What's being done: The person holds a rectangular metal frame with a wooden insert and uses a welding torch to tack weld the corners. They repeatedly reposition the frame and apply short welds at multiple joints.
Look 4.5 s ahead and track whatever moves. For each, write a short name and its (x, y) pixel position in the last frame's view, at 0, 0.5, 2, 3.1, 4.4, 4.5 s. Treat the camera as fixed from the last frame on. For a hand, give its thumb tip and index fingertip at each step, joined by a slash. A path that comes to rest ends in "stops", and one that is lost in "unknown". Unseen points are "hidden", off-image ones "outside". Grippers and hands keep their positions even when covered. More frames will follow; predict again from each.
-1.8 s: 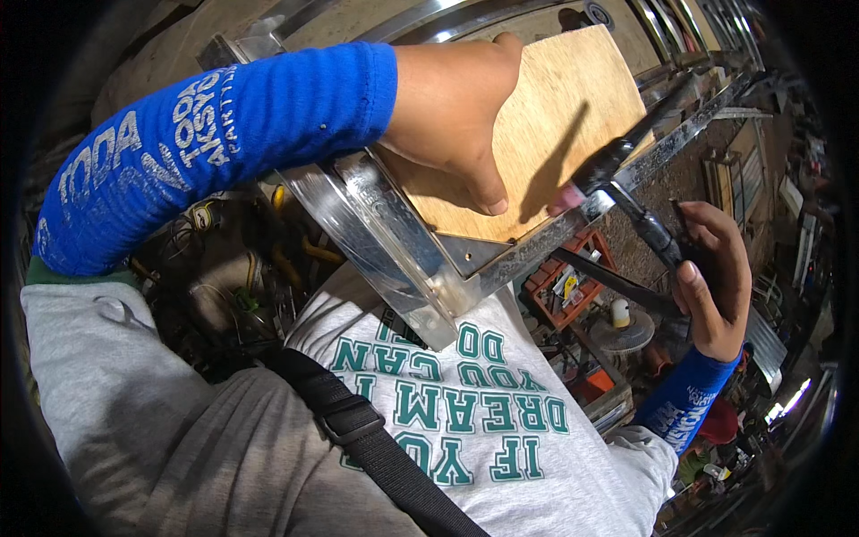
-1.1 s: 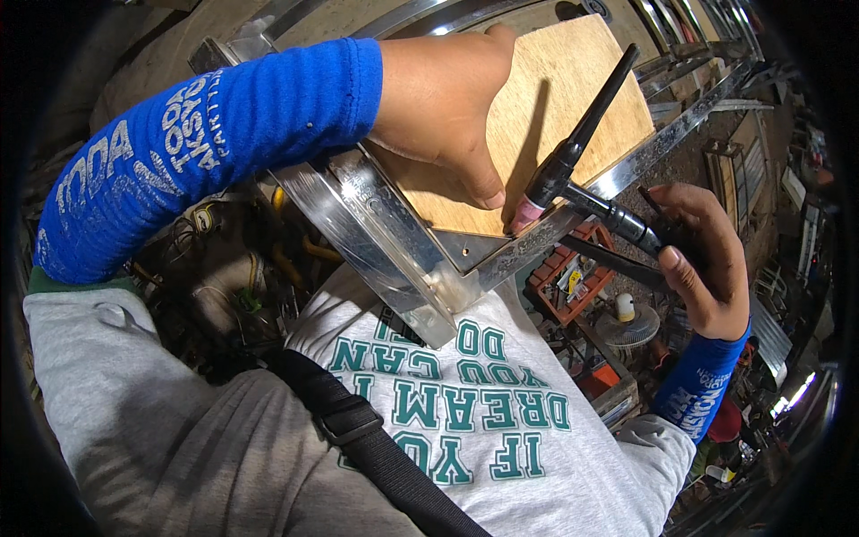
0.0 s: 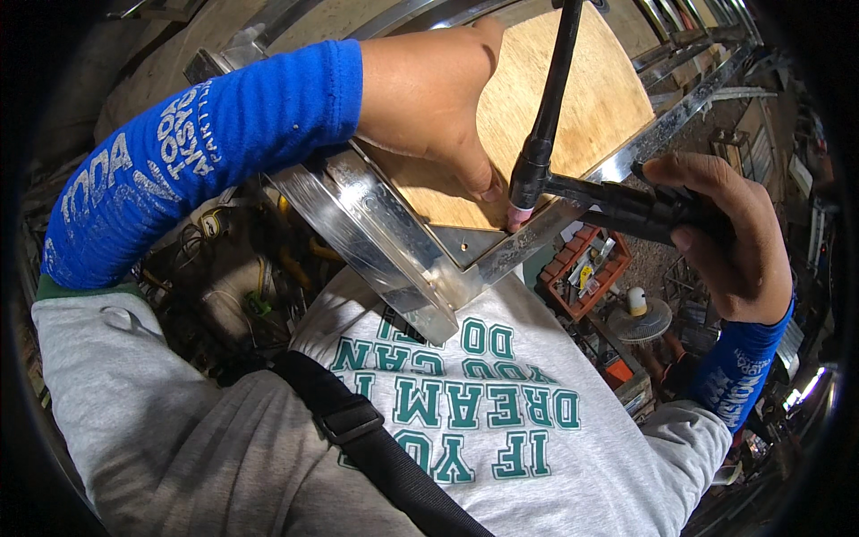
black welding torch with pink nozzle: (580, 192) (591, 175) (739, 180) (621, 44) (585, 13) (585, 14)
plywood board: (537, 114) (535, 116) (466, 114) (470, 150) (454, 110) (453, 111)
stainless steel tube frame: (557, 105) (557, 105) (557, 105) (557, 105) (433, 19) (424, 18)
left hand: (479, 191)/(478, 71) (473, 180)/(478, 71) (449, 95)/(452, 60) (150, 286)/(146, 248) (299, 258)/(327, 214) (294, 258)/(325, 211)
right hand: (685, 235)/(657, 169) (692, 231)/(669, 162) (663, 193)/(661, 198) (642, 131)/(623, 93) (600, 82)/(599, 51) (602, 86)/(599, 54)

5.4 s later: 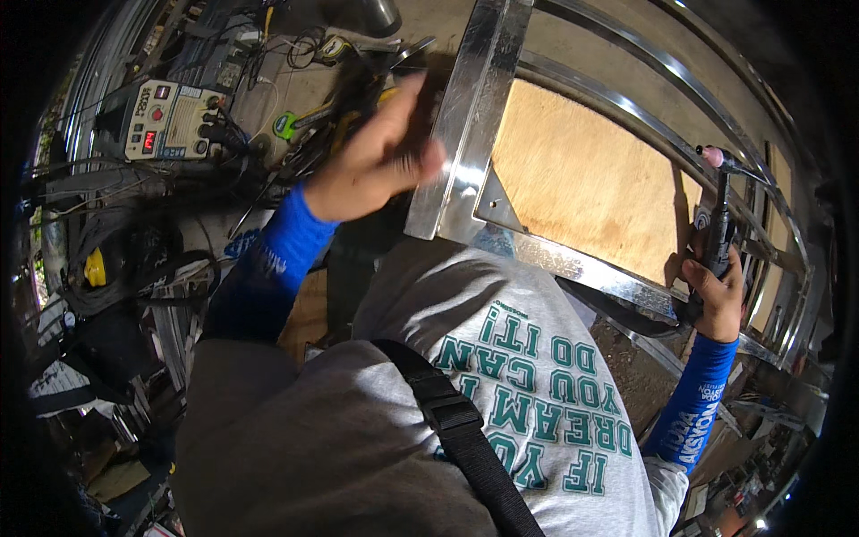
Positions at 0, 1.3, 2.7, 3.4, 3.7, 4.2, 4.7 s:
plywood board: (595, 181) (603, 198) (612, 190) (613, 188) (618, 192) (619, 187) (618, 181)
stainless steel tube frame: (644, 141) (653, 175) (667, 159) (663, 161) (665, 164) (673, 164) (692, 172)
left hand: (438, 194)/(460, 100) (457, 260)/(516, 213) (484, 152)/(502, 161) (540, 112)/(533, 115) (542, 113)/(534, 118) (536, 138)/(531, 138) (538, 183)/(534, 155)
right hand: (684, 265)/(696, 239) (688, 278)/(702, 250) (702, 271)/(716, 241) (695, 274)/(710, 241) (699, 277)/(714, 245) (699, 276)/(715, 240) (703, 270)/(718, 230)

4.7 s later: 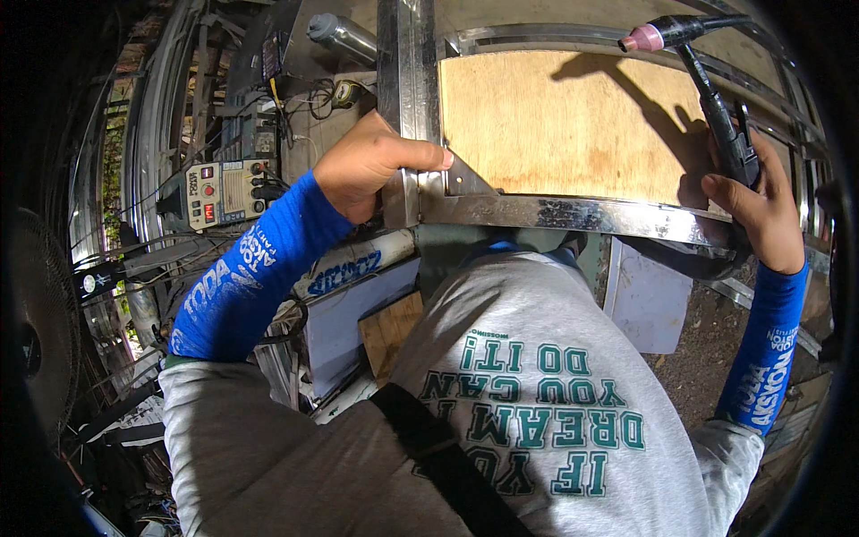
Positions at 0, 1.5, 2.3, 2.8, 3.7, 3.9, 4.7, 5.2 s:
black welding torch with pink nozzle: (715, 107) (724, 110) (738, 117) (734, 118) (710, 190) stops
plywood board: (574, 124) (582, 130) (587, 133) (519, 159) stops
stainless steel tube frame: (611, 74) (612, 77) (618, 81) (628, 92) (616, 83) (596, 76) (558, 82) (540, 77)
left hand: (451, 159)/(460, 135) (461, 173)/(468, 146) (462, 176)/(473, 149) (470, 179)/(478, 157) (364, 183)/(445, 144) (351, 199)/(441, 155) (318, 211)/(374, 196) (297, 212)/(345, 188)
right hand: (707, 186)/(715, 133) (709, 192)/(721, 142) (724, 184)/(729, 147) (724, 177)/(724, 148) (756, 186)/(769, 169) (728, 261)/(754, 243) (500, 159)/(507, 137) (531, 155)/(538, 139)

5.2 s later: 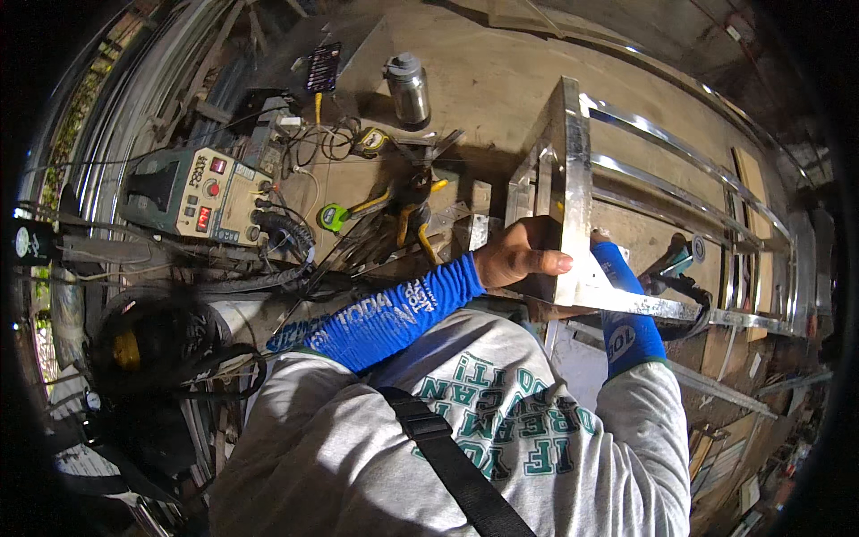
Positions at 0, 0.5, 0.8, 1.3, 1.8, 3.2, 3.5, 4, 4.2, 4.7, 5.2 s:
plywood board: (632, 257) (632, 257) (611, 269) (581, 321) (632, 323) (665, 254) (669, 234) (681, 206) (675, 206) stops
stainless steel tube frame: (678, 217) (678, 212) (676, 226) (668, 228) (676, 226) (676, 226) (676, 226) (671, 203) stops
left hand: (570, 263)/(581, 254) (601, 236)/(606, 210) (637, 239)/(631, 222) (626, 242)/(628, 215) (599, 182)/(613, 206) (597, 197)/(595, 183) (583, 189)/(583, 177) (610, 200)/(604, 193) (608, 207)/(610, 198) (592, 211)/(598, 203) (593, 214)/(599, 206)
right hand: (575, 248)/(578, 235) (599, 310)/(603, 306) (579, 295)/(572, 294) (563, 346)/(563, 337) (628, 364)/(636, 346) (681, 301)/(660, 266) (679, 290)/(662, 254) (676, 272)/(661, 250) (661, 258)/(655, 245) (656, 245)/(652, 241) (646, 260)/(641, 252)

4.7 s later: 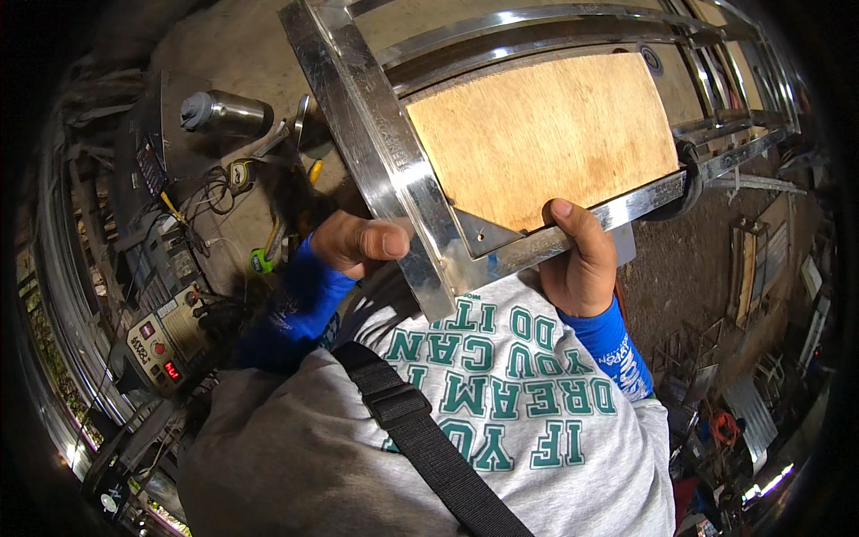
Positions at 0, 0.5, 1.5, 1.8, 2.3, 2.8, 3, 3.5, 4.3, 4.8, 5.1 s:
plywood board: (544, 137) (542, 154) (554, 110) (561, 100) (566, 130) (550, 132) (552, 133) (549, 127) (555, 135) stops
stainless steel tube frame: (570, 70) (568, 77) (574, 50) (576, 37) (596, 91) (583, 96) (586, 98) (581, 87) (585, 96) stops
left hand: (383, 271)/(422, 189) (382, 283)/(425, 193) outside (461, 100)/(464, 95) (468, 136)/(478, 131) (447, 134)/(460, 127) (451, 132)/(465, 126) (449, 127)/(465, 122) (457, 141)/(469, 130) (443, 149)/(455, 134) (448, 138)/(480, 116)
right hand: (562, 199)/(558, 183) (554, 229)/(548, 202) (573, 186)/(570, 147) (580, 175)/(575, 138) (542, 220)/(533, 170) (483, 209)/(489, 181) (487, 208)/(491, 179) (484, 204)/(483, 176) (495, 218)/(496, 185) (486, 223)/(491, 188) (492, 212)/(496, 178)

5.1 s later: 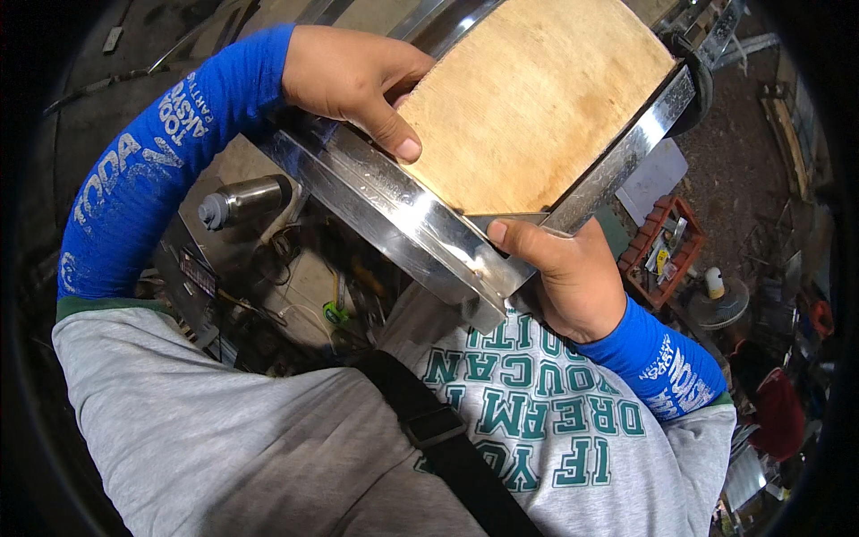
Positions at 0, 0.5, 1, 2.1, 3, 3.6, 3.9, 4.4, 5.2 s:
black welding torch with pink nozzle: (686, 51) (686, 51) (686, 51) (686, 51) (686, 51) outside outside (563, 101) (534, 164)
plywood board: (534, 105) (533, 99) (541, 99) (532, 95) (469, 108) stops
stainless steel tube frame: (544, 47) (526, 47) (549, 43) (548, 41) (512, 48) (467, 38) (469, 23) (483, 45) (504, 37)
left hand: (413, 171)/(447, 124) (428, 149)/(439, 114) (459, 124)/(439, 104) (513, 294)/(532, 218) (494, 312)/(510, 241) (515, 279)/(503, 244) (526, 283)/(503, 243) (532, 292)/(513, 260) (529, 279)/(513, 243)
right hand: (495, 229)/(489, 186) (489, 229)/(481, 189) (506, 227)/(496, 187) (513, 223)/(500, 197) (629, 277)/(628, 262) (648, 41)/outside (649, 45)/outside (631, 136)/(578, 52) (613, 177)/(538, 105)

